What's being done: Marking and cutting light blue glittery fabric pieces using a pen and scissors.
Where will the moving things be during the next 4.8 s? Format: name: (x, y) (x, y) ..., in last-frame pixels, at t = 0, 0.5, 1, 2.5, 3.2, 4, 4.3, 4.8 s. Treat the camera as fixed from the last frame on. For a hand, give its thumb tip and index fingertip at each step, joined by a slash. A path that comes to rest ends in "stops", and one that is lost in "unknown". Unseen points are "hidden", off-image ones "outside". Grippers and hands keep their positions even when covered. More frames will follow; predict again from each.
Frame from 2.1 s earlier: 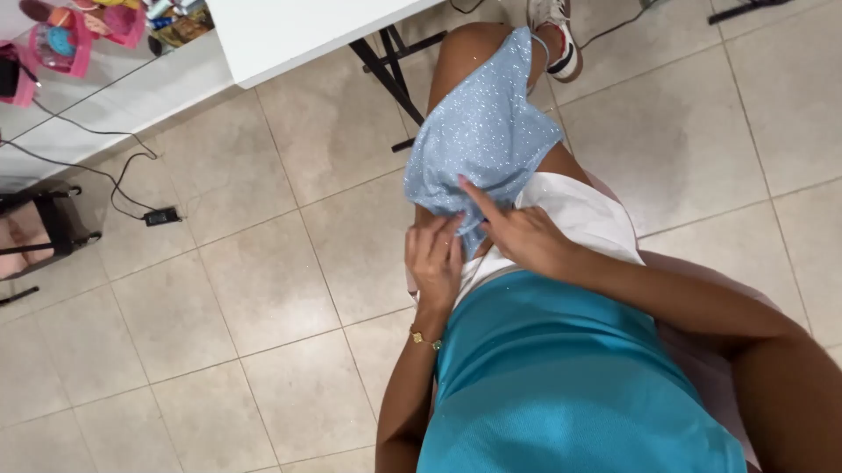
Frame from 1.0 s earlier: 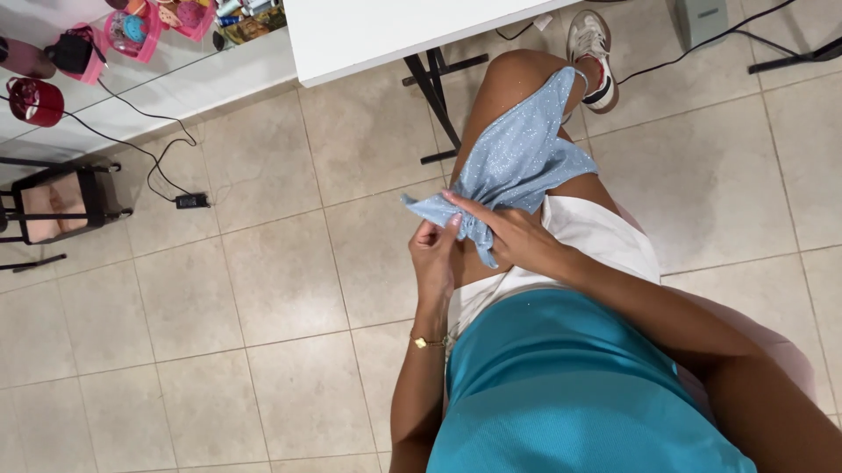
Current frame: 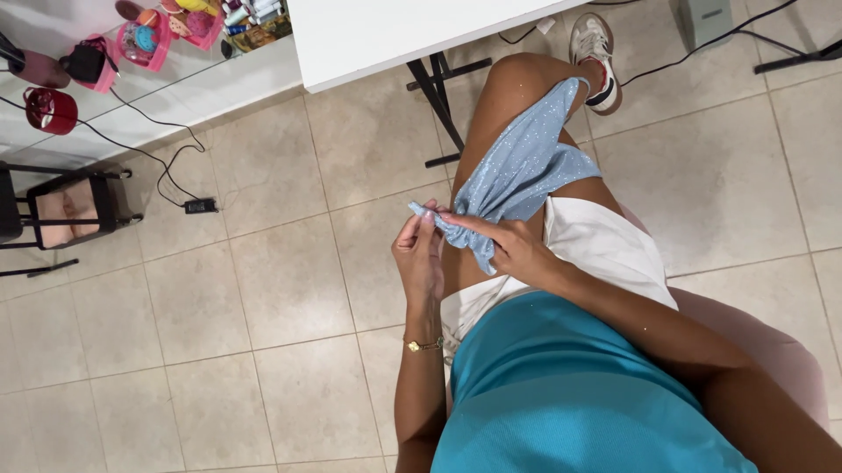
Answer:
light blue glittery fabric with white lining: (514, 177) (514, 179) (513, 183) (508, 202) (517, 183) (500, 238) stops
blue pen: hidden hidden hidden (551, 182) (507, 213) (515, 189) (509, 178) (501, 176)
left hand: (433, 215)/(434, 202) (442, 217)/(433, 209) (419, 211)/(421, 201) (477, 242)/(466, 225) (484, 240)/(476, 228) (480, 238)/(471, 226) (463, 232)/(458, 220) (475, 229)/(472, 217)
right hand: (481, 235)/(434, 207) (482, 247)/(446, 211) (472, 240)/(438, 203) (508, 202)/(495, 208) (475, 226)/(472, 224) (482, 208)/(478, 213) (483, 199)/(472, 204) (480, 199)/(475, 205)

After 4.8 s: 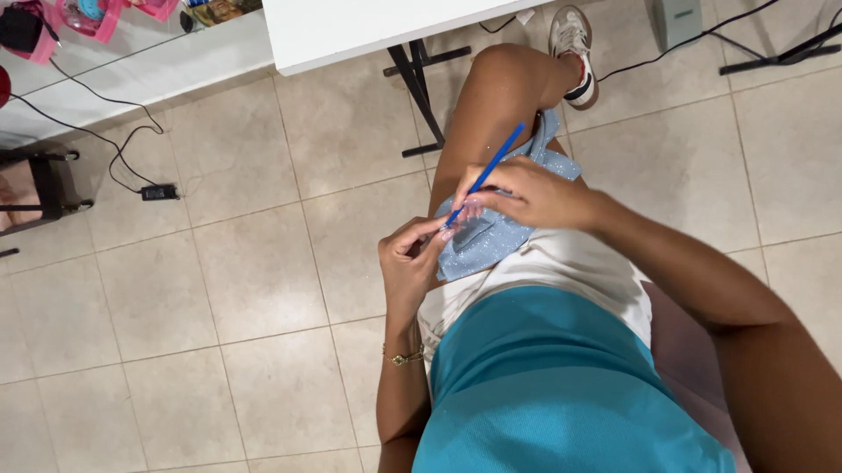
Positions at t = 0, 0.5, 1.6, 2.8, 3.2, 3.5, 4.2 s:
light blue glittery fabric with white lining: (484, 234) (491, 225) (503, 194) (504, 199) (501, 199) (496, 195) (483, 184)
blue pen: (485, 175) (486, 166) (487, 124) (480, 136) (486, 126) (577, 83) (477, 223)
left hand: (457, 229)/(454, 216) (462, 219)/(441, 199) (470, 194)/(460, 191) (478, 188)/(471, 185) (479, 191)/(461, 180) (423, 180)/(424, 179) (406, 202)/(397, 181)
right hand: (464, 198)/(459, 204) (463, 192)/(465, 202) (483, 110)/(480, 130) (475, 128)/(470, 141) (480, 117)/(482, 135) (586, 65)/(555, 100) (457, 233)/(454, 227)

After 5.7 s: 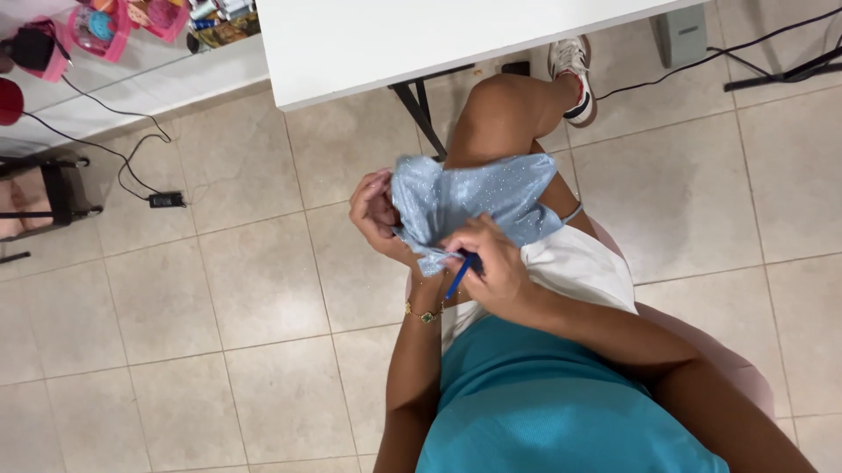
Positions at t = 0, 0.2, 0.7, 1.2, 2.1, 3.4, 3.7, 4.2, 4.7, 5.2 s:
light blue glittery fabric with white lining: (468, 197) (465, 196) (471, 220) (463, 209) (441, 231) (453, 285) (454, 288) (448, 285) (454, 287) (450, 292)
blue pen: (462, 272) (444, 253) (478, 172) (460, 159) (516, 249) (517, 274) (511, 291) (512, 300) (512, 289) (513, 313)
left hand: (411, 198)/(377, 189) (432, 194)/(392, 175) (443, 258)/(421, 243) (475, 263)/(463, 258) (460, 241)/(428, 220) (443, 312)/(440, 303) (441, 298)/(437, 299) (403, 299)/(402, 294) (446, 293)/(434, 287) (417, 294)/(414, 294)
right hand: (444, 256)/(449, 249) (422, 274)/(428, 225) (470, 176)/(464, 172) (434, 168)/(433, 148) (473, 227)/(470, 219) (462, 267)/(460, 262) (458, 270)/(458, 267) (465, 268)/(461, 261) (459, 268)/(459, 262) (459, 290)/(463, 288)

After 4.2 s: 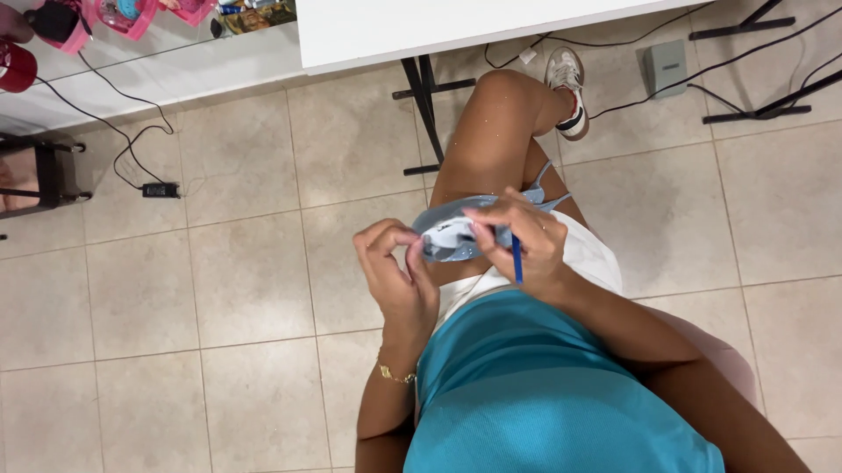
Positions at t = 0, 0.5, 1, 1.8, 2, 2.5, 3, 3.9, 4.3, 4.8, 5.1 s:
light blue glittery fabric with white lining: (457, 231) (463, 232) (459, 235) (469, 236) (466, 244) (465, 238) (476, 243) (483, 250) (477, 254) (479, 210) (473, 201)
blue pen: (516, 250) (516, 239) (516, 259) (526, 225) (516, 233) (532, 254) (537, 224) (522, 184) (514, 188) outside outside
left hand: (414, 239)/(413, 235) (455, 235)/(445, 224) (428, 234)/(427, 231) (446, 236)/(446, 238) (442, 230)/(439, 223) (454, 232)/(457, 227) (474, 244)/(468, 243) (478, 234)/(479, 232) (471, 225)/(475, 230) (440, 170)/(446, 185) (437, 166)/(447, 164)
right hand: (473, 219)/(469, 212) (467, 218)/(467, 213) (467, 235)/(469, 237) (490, 209)/(479, 214) (471, 219)/(469, 223) (479, 226)/(469, 217) (502, 184)/(500, 185) (466, 187)/(479, 216) (456, 196)/(458, 197) outside (486, 13)/(484, 0)

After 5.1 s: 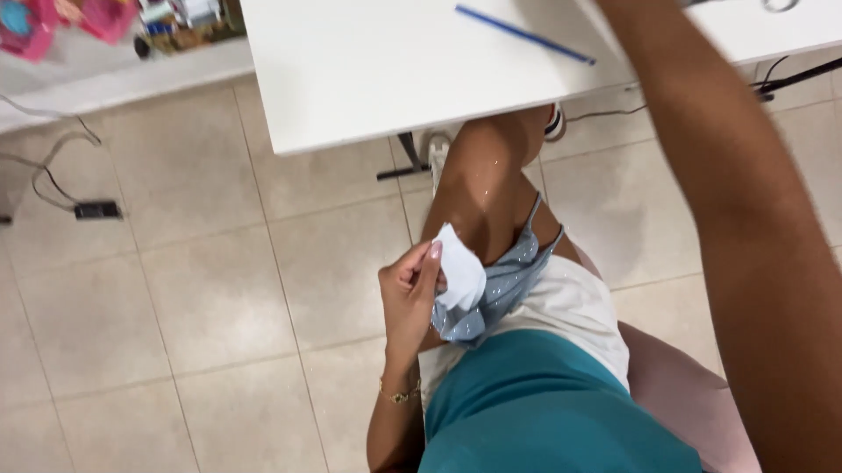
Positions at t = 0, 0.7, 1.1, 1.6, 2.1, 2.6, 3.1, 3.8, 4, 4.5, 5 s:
light blue glittery fabric with white lining: (480, 286) (486, 280) (504, 278) (508, 269) (502, 267) (503, 261) (505, 266) stops
gold-handled scissors: hidden hidden (551, 257) (530, 273) (527, 279) (520, 281) (521, 282) (523, 283) (520, 279) stops
left hand: (437, 249)/(448, 242) (451, 234)/(427, 225) (490, 242)/(482, 219) (499, 232)/(497, 221) (490, 232)/(488, 215) (495, 242)/(483, 202) (498, 239)/(482, 202) (500, 240)/(484, 205) (502, 245)/(488, 210) (504, 246)/(490, 211) (508, 255)/(494, 220)
right hand: (485, 70)/(482, 55) (518, 207)/(514, 175) (558, 299)/(551, 273) (539, 304)/(527, 298) (530, 309)/(525, 302) (521, 321)/(530, 314) (522, 318)/(527, 312) (523, 318)/(533, 317) (520, 313)/(529, 311) (522, 314)/(527, 318) (517, 309)/(523, 313)

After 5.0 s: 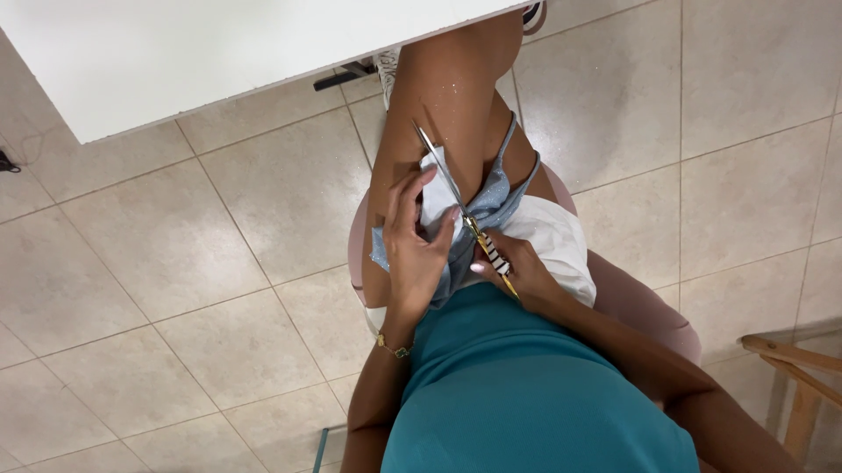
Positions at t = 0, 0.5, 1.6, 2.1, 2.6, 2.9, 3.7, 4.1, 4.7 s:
light blue glittery fabric with white lining: (457, 230) (457, 231) (454, 232) (453, 232) (454, 232) (454, 232) (451, 237) (446, 242) (446, 253)
gold-handled scissors: (471, 223) (470, 223) (465, 218) (466, 221) (466, 215) (466, 217) (472, 210) (414, 151) hidden
left hand: (456, 208)/(434, 168) (455, 209)/(433, 172) (439, 210)/(423, 178) (440, 210)/(424, 178) (442, 213)/(424, 181) (442, 213)/(426, 181) (433, 219)/(410, 187) (423, 218)/(388, 188) (418, 222)/(397, 194)
right hand: (472, 261)/(481, 261) (470, 265)/(479, 261) (466, 254)/(472, 257) (464, 253)/(473, 262) (463, 249)/(474, 255) (463, 249)/(473, 257) (469, 250)/(487, 244) (465, 160)/(458, 146) (499, 56)/(506, 9)

